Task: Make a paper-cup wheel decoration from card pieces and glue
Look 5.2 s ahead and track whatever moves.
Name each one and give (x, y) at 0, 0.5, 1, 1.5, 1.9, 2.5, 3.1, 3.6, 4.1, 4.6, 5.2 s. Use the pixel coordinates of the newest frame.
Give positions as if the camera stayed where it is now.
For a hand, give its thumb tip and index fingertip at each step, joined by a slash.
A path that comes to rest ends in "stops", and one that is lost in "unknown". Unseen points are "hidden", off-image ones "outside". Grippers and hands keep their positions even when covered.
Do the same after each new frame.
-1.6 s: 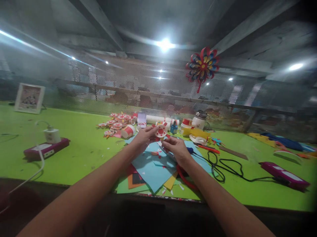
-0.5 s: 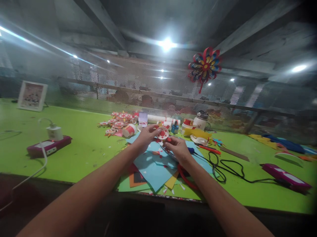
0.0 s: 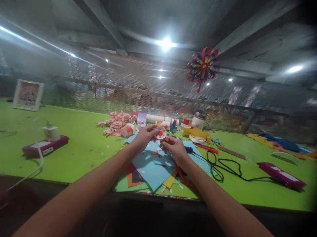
red and white paper-cup wheel decoration: (161, 133) (161, 133) (161, 133) (161, 134) (160, 131) (160, 131) (160, 130) (160, 130) (162, 131) (160, 132) (164, 141)
left hand: (161, 130)/(161, 131) (160, 129)/(161, 130) (160, 129)/(161, 131) (160, 129)/(161, 129) (160, 128)/(161, 128) (160, 128)/(160, 128) (159, 127)/(159, 128) (159, 127)/(158, 122) (161, 128)/(161, 126) (161, 128)/(159, 124) (166, 138)/(165, 134)
right hand: (161, 143)/(162, 144) (159, 144)/(160, 146) (160, 143)/(161, 145) (159, 143)/(160, 145) (159, 143)/(161, 145) (159, 143)/(160, 146) (159, 142)/(160, 144) (159, 142)/(160, 145) (160, 141)/(161, 143) (166, 142)/(164, 136) (174, 130)/(167, 135)

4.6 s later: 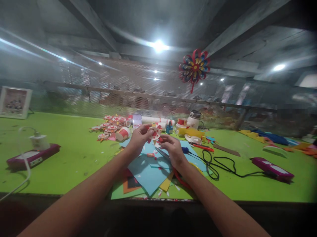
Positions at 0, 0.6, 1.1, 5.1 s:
red and white paper-cup wheel decoration: (155, 134) (159, 143) (155, 141) hidden
left hand: (156, 130)/(153, 126) (161, 140)/(160, 136) (156, 137)/(156, 136) unknown
right hand: (161, 144)/(159, 138) (168, 131)/(162, 137) (165, 133)/(162, 138) (155, 145)/(161, 154)

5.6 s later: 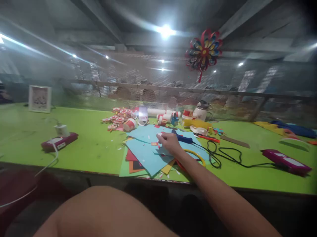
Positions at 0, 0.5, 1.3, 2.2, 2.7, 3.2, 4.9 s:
right hand: (158, 135)/(161, 144) (156, 134)/(156, 129) (159, 139)/(158, 142) (161, 138)/(158, 139) (157, 140)/(155, 144) stops

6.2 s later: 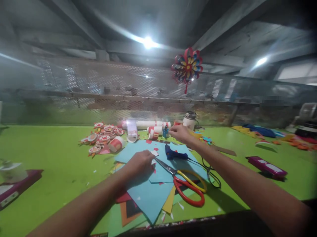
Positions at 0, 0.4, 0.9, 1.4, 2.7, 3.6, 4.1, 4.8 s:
scissors with red and yellow handles: (180, 178) (180, 178) (180, 178) (180, 178) (180, 178) (173, 173) (182, 170) (166, 152)
red and white paper cup: hidden hidden hidden (143, 124) (142, 149) (145, 146) (136, 140) (139, 145)
short stack of red and white paper cups: (155, 130) (155, 130) (155, 130) (151, 124) (150, 130) (153, 136) stops
left hand: (152, 165)/(154, 162) (153, 168)/(154, 170) (152, 169)/(155, 170) (143, 142)/(137, 134) (141, 140)/(141, 139) (140, 137)/(141, 139) (133, 136)/(133, 133) (134, 141)/(138, 135)
right hand: (170, 132)/(169, 135) (154, 126)/(155, 123) unknown

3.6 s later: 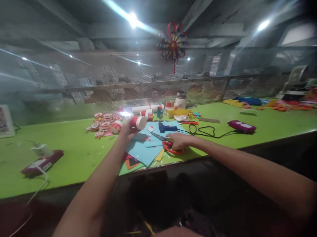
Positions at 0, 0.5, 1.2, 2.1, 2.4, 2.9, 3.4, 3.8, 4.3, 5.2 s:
scissors with red and yellow handles: (166, 142) (170, 136) (157, 125) (154, 135) stops
red and white paper cup: (138, 122) (129, 117) (132, 120) (120, 113) (120, 113) (126, 114) (127, 114) (127, 114) (129, 115) (131, 116)
left hand: (133, 115)/(135, 118) (126, 114)/(127, 113) (127, 117)/(130, 113) (114, 112)/(118, 109) (114, 112)/(118, 109) (122, 112)/(125, 109) (123, 112)/(126, 110) (123, 112)/(126, 110) (124, 112)/(127, 110) (127, 113)/(129, 110)
right hand: (175, 149)/(166, 139) (168, 144)/(163, 134) (148, 122)/(151, 124) (145, 136)/(146, 135) (145, 137)/(147, 137) (146, 134)/(150, 139) stops

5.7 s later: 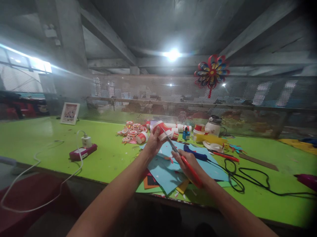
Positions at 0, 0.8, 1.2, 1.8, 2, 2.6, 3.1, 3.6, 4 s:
red and white paper cup: (161, 131) (164, 133) (161, 131) (151, 127) (151, 126) (158, 128) (162, 131) stops
left hand: (159, 127)/(161, 125) (160, 128)/(162, 126) (156, 131)/(158, 121) (149, 129)/(149, 120) (150, 127)/(146, 119) (162, 133)/(157, 123) (165, 136)/(163, 129) (164, 138)/(162, 131) (165, 138)/(162, 132)
right hand: (172, 153)/(177, 161) (173, 154)/(178, 162) (171, 157)/(176, 164) (176, 157)/(173, 154) (177, 156)/(174, 154) (183, 156)/(177, 151) (184, 155)/(179, 147) stops

